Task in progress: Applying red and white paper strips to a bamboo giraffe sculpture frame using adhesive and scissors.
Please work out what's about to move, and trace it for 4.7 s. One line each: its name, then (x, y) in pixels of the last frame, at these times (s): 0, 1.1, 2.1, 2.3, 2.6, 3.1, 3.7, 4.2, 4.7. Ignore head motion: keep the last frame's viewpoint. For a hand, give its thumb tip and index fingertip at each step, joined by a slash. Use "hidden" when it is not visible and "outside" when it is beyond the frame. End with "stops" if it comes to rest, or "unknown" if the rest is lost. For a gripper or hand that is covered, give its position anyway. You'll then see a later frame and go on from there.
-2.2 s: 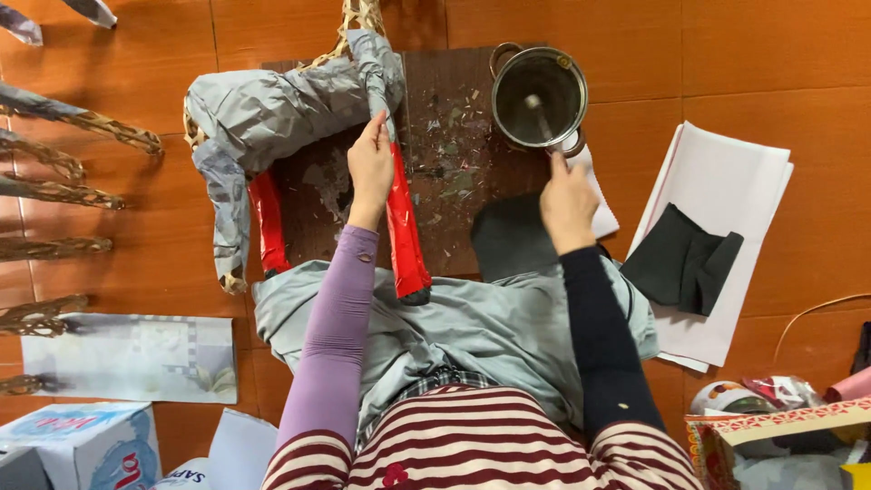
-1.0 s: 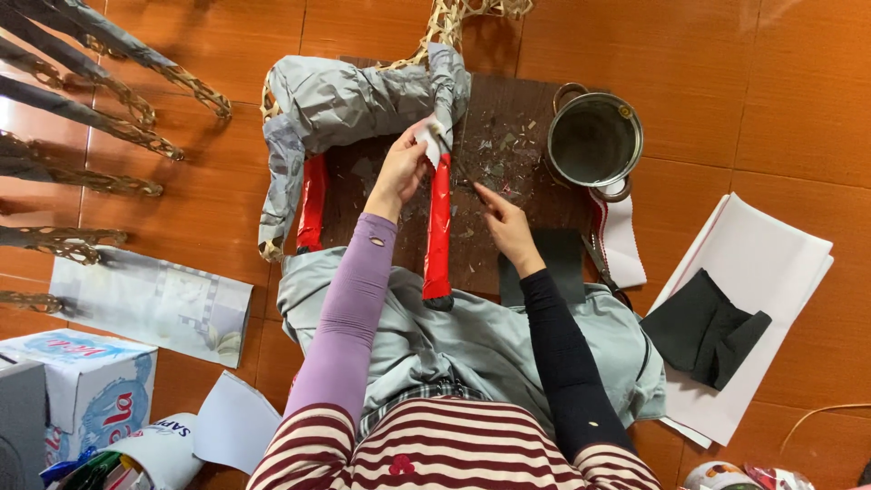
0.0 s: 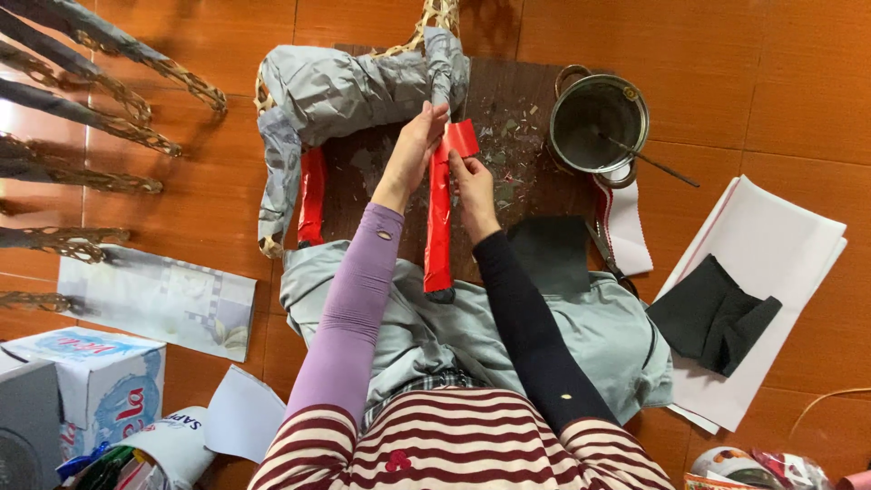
paper-covered bamboo giraffe frame: (357, 95) (352, 90) (449, 86) (444, 106) (441, 121) stops
small black paper sheet: (551, 253) (551, 253) (551, 253) (551, 253) (551, 253) (548, 230) (420, 246) (382, 229) (355, 225)
left hand: (425, 105)/(446, 105) (445, 157)/(412, 121) (402, 196)/(401, 183) (444, 214)/(451, 200) (446, 248)/(457, 239) (493, 335)/(497, 329) (443, 244)/(460, 244) (431, 214)/(460, 211) (456, 218)/(461, 201)
right hand: (453, 152)/(449, 162) (437, 124)/(440, 128) (637, 203)/(613, 187) (619, 220)/(618, 208) (533, 237)/(541, 244) (545, 217)/(551, 217) (499, 243)/(518, 213) (499, 242)/(500, 189) (468, 196)/(477, 190)

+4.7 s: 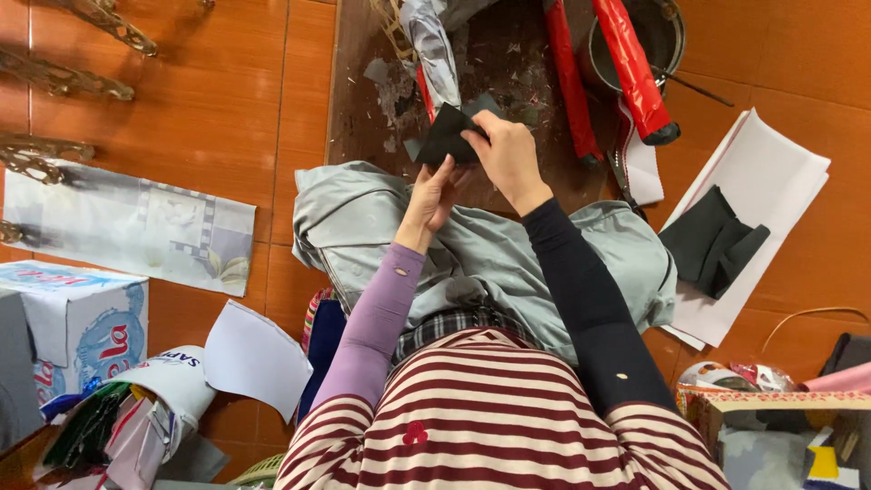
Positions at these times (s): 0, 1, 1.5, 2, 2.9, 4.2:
paper-covered bamboo giraffe frame: (438, 20) (462, 22) (444, 27) (450, 26) outside outside
small black paper sheet: (452, 136) (487, 155) (493, 147) (467, 154) (432, 147) (395, 125)
long red and white paper strip: (641, 170) (641, 170) (641, 170) (641, 170) (641, 170) (679, 140)
left hand: (447, 157)/(451, 139) (465, 133)/(457, 115) (467, 134)/(460, 117) (451, 128)/(464, 115) (422, 124)/(424, 121) (353, 86)/(368, 73)
right hand: (465, 132)/(474, 126) (470, 123)/(475, 123) (455, 180)/(455, 168) (457, 104)/(470, 77) (528, 165)/(530, 158) (642, 186)/(646, 185)

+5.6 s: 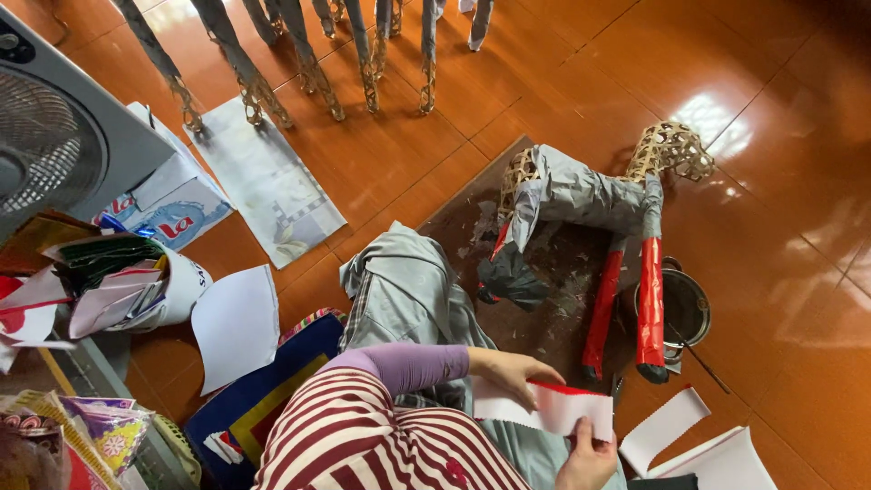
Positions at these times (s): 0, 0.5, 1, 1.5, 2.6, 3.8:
paper-covered bamboo giraffe frame: (588, 195) (588, 195) (588, 195) (588, 195) (588, 195) (606, 258)
small black paper sheet: (512, 278) (512, 278) (512, 278) (512, 278) (512, 278) (532, 333)
long red and white paper strip: (547, 406) (563, 404) (561, 376) (609, 410) (552, 477) (584, 461)
left hand: (533, 409)/(565, 385) (557, 400)/(567, 386) (538, 310)/(545, 311) (541, 355)/(545, 347) (521, 460)/(536, 459) (517, 349)/(519, 348)
right hand: (588, 416)/(593, 410) (573, 400)/(571, 403) (637, 451)/(643, 452) outside (570, 435)/(568, 431) (633, 361)/(666, 362)

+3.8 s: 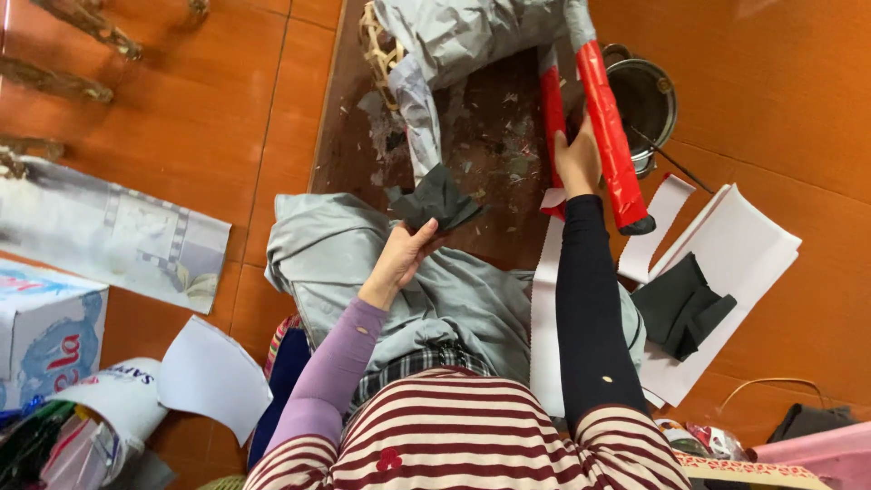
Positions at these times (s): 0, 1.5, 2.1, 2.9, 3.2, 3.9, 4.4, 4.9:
paper-covered bamboo giraffe frame: (470, 30) (375, 147) (538, 87) (563, 34) (480, 79) (326, 169) (364, 169) (427, 130)
small black paper sheet: (435, 203) (408, 221) (470, 220) (462, 224) (438, 225) (375, 266) (404, 260) (430, 247)
long red and white paper strip: (550, 259) (556, 244) (556, 244) (544, 249) (525, 229) (429, 189) (448, 188) (468, 178)
left hand: (432, 222)/(436, 211) (446, 187)/(448, 177) (435, 185)/(441, 178) (429, 180)/(437, 176) (428, 167)/(444, 179) (400, 170)/(422, 187) (427, 186)/(432, 184) (423, 188)/(425, 189)
right hand: (558, 134)/(593, 108) (455, 205)/(465, 198) (447, 198)/(444, 187) (552, 121)/(553, 102) (473, 189)/(468, 163) (442, 211)/(423, 188) (485, 198)/(471, 207) (470, 191)/(474, 196)

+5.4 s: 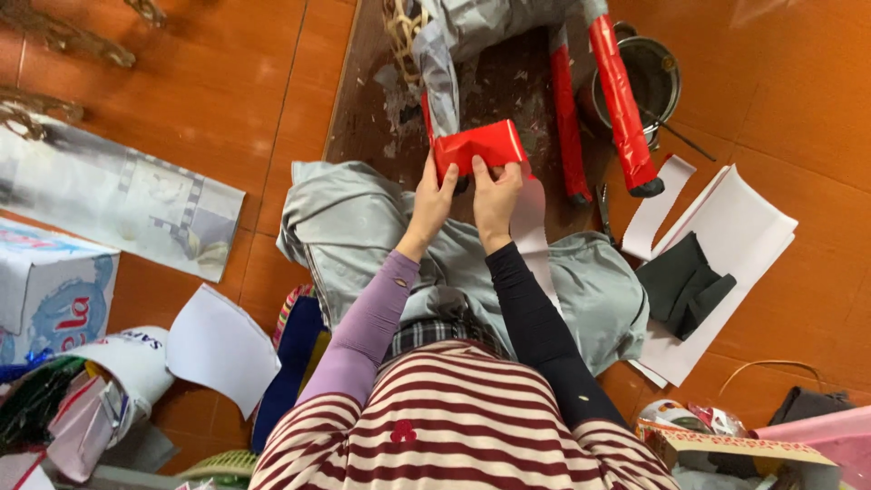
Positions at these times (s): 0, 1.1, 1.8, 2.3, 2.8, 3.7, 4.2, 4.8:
paper-covered bamboo giraffe frame: (490, 20) (498, 36) (514, 41) (495, 48) (497, 51) (501, 52) (497, 58) (515, 50)
small black paper sheet: (461, 182) hidden (461, 210) (436, 213) (442, 213) (442, 218) (443, 222) (438, 225)
long red and white paper strip: (482, 147) (451, 162) (402, 163) (452, 152) (433, 138) (479, 160) (487, 156) (412, 61)
left hand: (451, 165)/(440, 145) (429, 154)/(466, 162) (380, 153)/(329, 129) (515, 176)/(520, 169) (434, 166)/(432, 149) (459, 184)/(439, 152) (460, 190)/(447, 156) (455, 80)/(441, 60)
right hand: (476, 157)/(485, 158) (443, 148)/(481, 121) (448, 158)/(454, 146) (445, 173)/(451, 159) (474, 168)/(464, 163) (481, 175)/(472, 193) (444, 132)/(431, 158) (433, 160)/(454, 133)

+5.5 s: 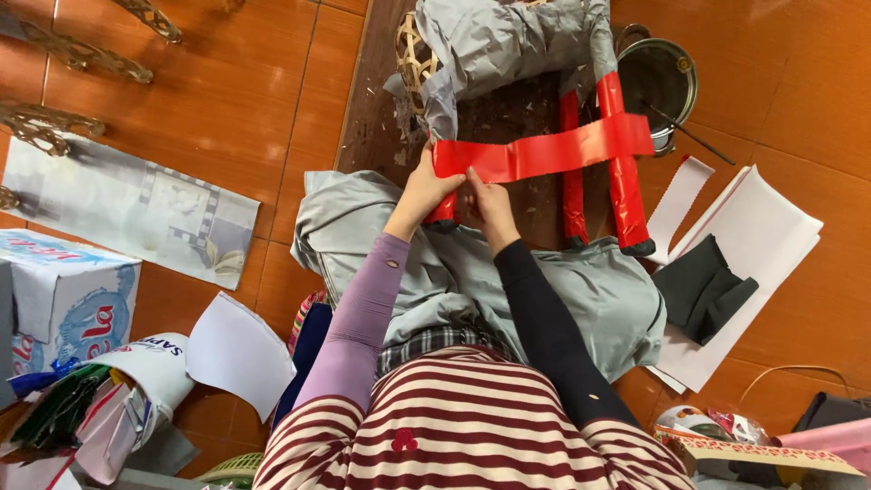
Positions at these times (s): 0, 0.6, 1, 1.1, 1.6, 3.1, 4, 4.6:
paper-covered bamboo giraffe frame: (504, 48) (519, 30) (497, 36) (500, 33) (502, 41) (507, 28) outside outside
small black paper sheet: (441, 226) (446, 224) (439, 225) (437, 225) (430, 226) (428, 224) (454, 179) (424, 230)
long red and white paper strip: (510, 159) (434, 162) (477, 122) (501, 118) (469, 142) (427, 124) (454, 18) (401, 83)
left hand: (462, 176)/(434, 135) (444, 160)/(402, 116) (489, 134)/(490, 105) (479, 146)/(460, 108) (453, 164)/(419, 114) (421, 57)/(415, 11) (379, 146)/(384, 114) (337, 204)/(305, 152)
right hand: (477, 171)/(470, 187) (438, 136)/(435, 135) (476, 136)/(468, 122) (484, 133)/(470, 126) (474, 148)/(469, 154) (441, 133)/(422, 138) (470, 136)/(443, 98) (403, 202)/(407, 131)

